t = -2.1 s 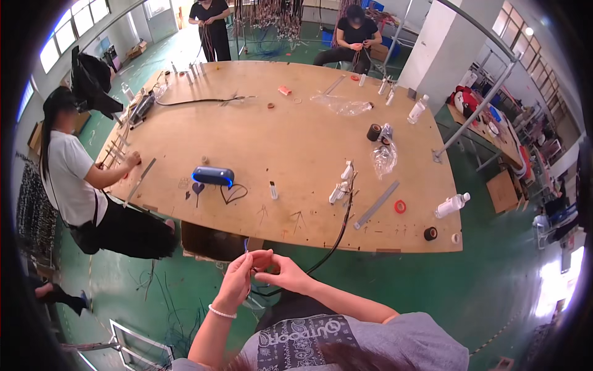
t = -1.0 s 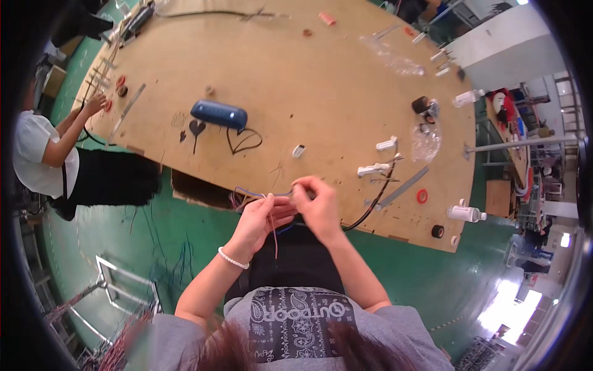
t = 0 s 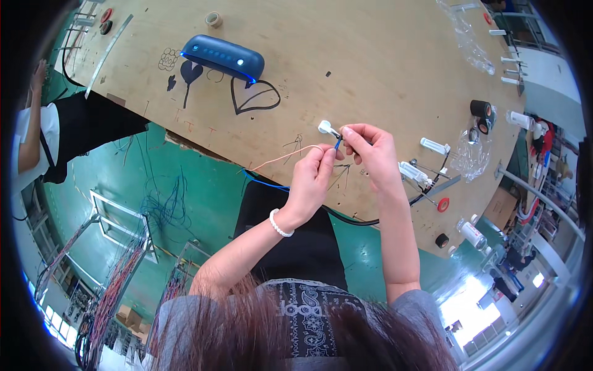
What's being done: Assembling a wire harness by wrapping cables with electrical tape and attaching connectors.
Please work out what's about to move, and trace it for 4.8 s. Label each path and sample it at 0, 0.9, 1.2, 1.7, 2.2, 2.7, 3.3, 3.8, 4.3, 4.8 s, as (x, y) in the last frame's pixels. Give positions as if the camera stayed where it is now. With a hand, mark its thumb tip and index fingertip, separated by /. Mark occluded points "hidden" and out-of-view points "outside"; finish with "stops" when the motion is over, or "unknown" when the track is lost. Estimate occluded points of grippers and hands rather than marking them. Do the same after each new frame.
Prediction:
wire harness with colored wires and black connectors: (295, 184) (296, 177) (295, 185) (284, 172) (284, 171) (283, 172) (313, 169) (320, 155) (320, 158) (319, 153)
black electrical tape roll: hidden (353, 219) (363, 197) (373, 144) (369, 140) (366, 143) (358, 168) (345, 177) (340, 183) (353, 199)
left hand: (332, 151)/(338, 158) (275, 147)/(292, 137) (292, 199)/(303, 218) (341, 156)/(335, 157) (337, 154)/(331, 156) (336, 153)/(330, 155) (324, 146)/(328, 148) (323, 175)/(326, 165) (324, 181)/(324, 174) (322, 176)/(320, 171)
right hand: (344, 130)/(340, 132) (330, 214)/(335, 202) (344, 194)/(337, 186) (350, 138)/(349, 128) (344, 135)/(345, 125) (343, 132)/(346, 126) (363, 160)/(361, 144) (344, 190)/(354, 176) (332, 203)/(340, 186) (348, 214)/(357, 209)

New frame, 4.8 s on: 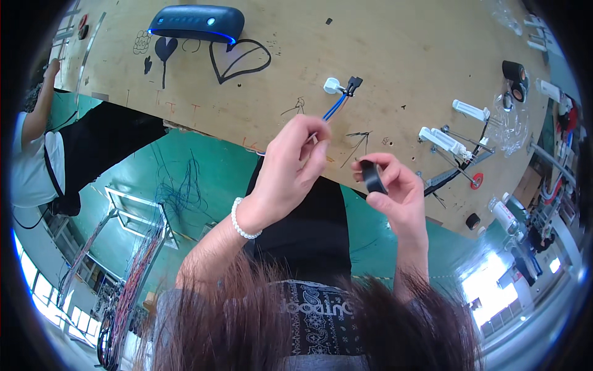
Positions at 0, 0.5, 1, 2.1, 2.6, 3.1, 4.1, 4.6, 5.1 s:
wire harness with colored wires and black connectors: (324, 119) (332, 115) (325, 129) (327, 134) (328, 139) (314, 146) (312, 164) (309, 172) (308, 180)
black electrical tape roll: (372, 178) (351, 126) (345, 127) (317, 112) (317, 114) (336, 143) (325, 140) (320, 149) (318, 150)
left hand: (330, 149)/(327, 142) (326, 125)/(322, 122) (320, 139)/(319, 131) (320, 139)/(324, 135) (322, 152)/(319, 146) (307, 154)/(305, 151) (303, 172)/(308, 170) (303, 181)/(305, 176) (300, 190)/(304, 184)
right hand: (367, 199)/(378, 192) (346, 141)/(352, 119) (343, 141)/(334, 110) (342, 120)/(323, 111) (319, 124)/(337, 106) (336, 150)/(335, 146) (337, 136)/(324, 127) (334, 152)/(322, 136) (326, 153)/(316, 147)

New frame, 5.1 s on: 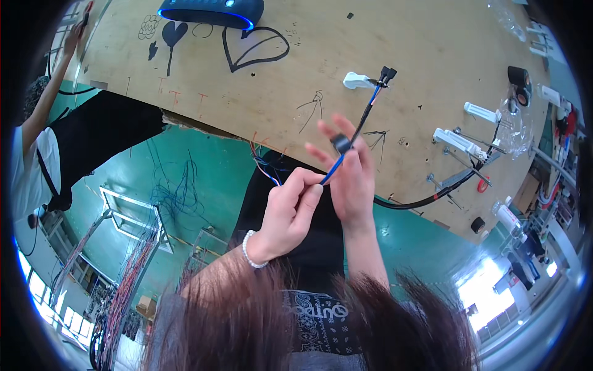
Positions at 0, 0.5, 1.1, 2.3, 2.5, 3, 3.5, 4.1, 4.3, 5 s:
wire harness with colored wires and black connectors: (326, 178) (312, 200) (313, 204) (305, 211) (305, 212) (308, 217) (309, 222) (304, 228) (286, 233) (302, 247)
black electrical tape roll: (341, 145) (326, 153) (313, 149) (306, 173) (327, 197) (319, 193) (309, 197) (311, 207) (298, 234) (302, 222)
left hand: (317, 189)/(322, 183) (305, 209)/(308, 205) (303, 217)/(304, 213) (296, 230)/(300, 224) (296, 226)/(300, 221) (300, 230)/(304, 225) (301, 232)/(304, 225) (299, 240)/(298, 232) (302, 243)/(301, 236) (295, 255)/(295, 251)
right hand: (350, 148)/(338, 142) (316, 148)/(323, 134) (320, 151)/(335, 136) (313, 172)/(326, 159) (334, 192)/(326, 189) (326, 198)/(320, 187) (320, 199)/(319, 186) (317, 211)/(311, 201) (299, 245)/(311, 236) (307, 217)/(313, 208)

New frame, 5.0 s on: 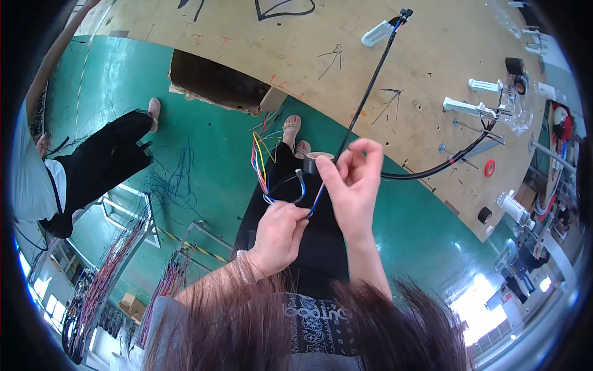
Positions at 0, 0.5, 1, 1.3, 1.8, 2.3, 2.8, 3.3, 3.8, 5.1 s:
wire harness with colored wires and black connectors: (313, 206) (309, 216) (307, 213) (288, 199) (302, 214) (296, 216) (295, 213) (285, 220) (285, 227) (279, 231)
black electrical tape roll: (318, 164) (312, 169) (336, 185) (315, 193) (313, 183) (293, 197) (303, 185) (281, 191) (285, 193) (284, 199)
left hand: (304, 217)/(305, 210) (299, 230)/(301, 224) (298, 228)/(301, 228) (302, 230)/(306, 224) (294, 230)/(299, 228) (289, 224)/(290, 218) (285, 223)/(291, 225) (280, 234)/(283, 241) (283, 240)/(276, 250) (279, 242)/(272, 245)
right hand: (325, 158)/(332, 148) (305, 182)/(326, 170) (345, 183)/(319, 180) (299, 208)/(315, 186) (340, 183)/(312, 157) (308, 211)/(308, 196) (314, 190)/(298, 176) (301, 185)/(294, 174) (282, 200)/(298, 182) (283, 206)/(283, 193)

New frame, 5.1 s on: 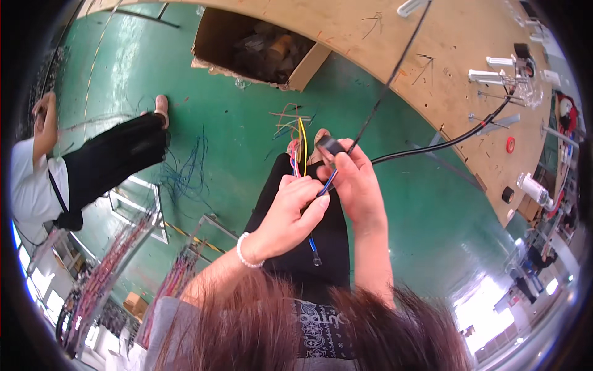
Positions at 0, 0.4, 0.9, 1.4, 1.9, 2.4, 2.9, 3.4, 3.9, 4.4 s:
wire harness with colored wires and black connectors: (325, 187) (327, 196) (324, 193) (330, 170) (318, 191) (317, 190) (317, 194) (319, 210) (314, 197) (313, 208)
black electrical tape roll: (331, 150) (327, 159) (320, 170) (312, 187) (329, 189) (327, 187) (314, 179) (313, 180) (325, 191) (304, 181)
left hand: (326, 200)/(316, 204) (327, 211)/(315, 212) (325, 210)/(321, 206) (323, 213)/(314, 206) (317, 207)/(312, 197) (318, 209)/(312, 205) (320, 208)/(314, 204) (325, 216)/(321, 209) (313, 210)/(310, 215) (298, 211)/(327, 205)
right hand: (332, 157)/(328, 146) (325, 164)/(340, 150) (324, 183)/(335, 169) (316, 204)/(332, 191) (326, 189)/(327, 180) (323, 190)/(325, 193) (322, 183)/(321, 179) (324, 185)/(340, 178) (329, 200)/(326, 197) (367, 207)/(375, 184)

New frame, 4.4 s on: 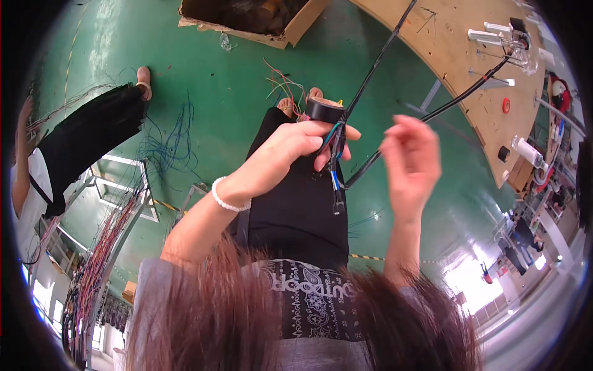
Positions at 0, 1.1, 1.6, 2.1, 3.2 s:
wire harness with colored wires and black connectors: (335, 139) (350, 118) (355, 123) (366, 126) (363, 133)
black electrical tape roll: (325, 109) (330, 108) (334, 114) (344, 123) (343, 120)
left hand: (321, 141)/(348, 139) (342, 134)/(344, 138) (345, 137)/(346, 138) (360, 141)/(363, 149) (339, 136)/(357, 139)
right hand: (393, 137)/(402, 111) (376, 76)/(361, 76) (384, 105)/(389, 96) (381, 85)/(374, 69) (400, 84)/(380, 79)

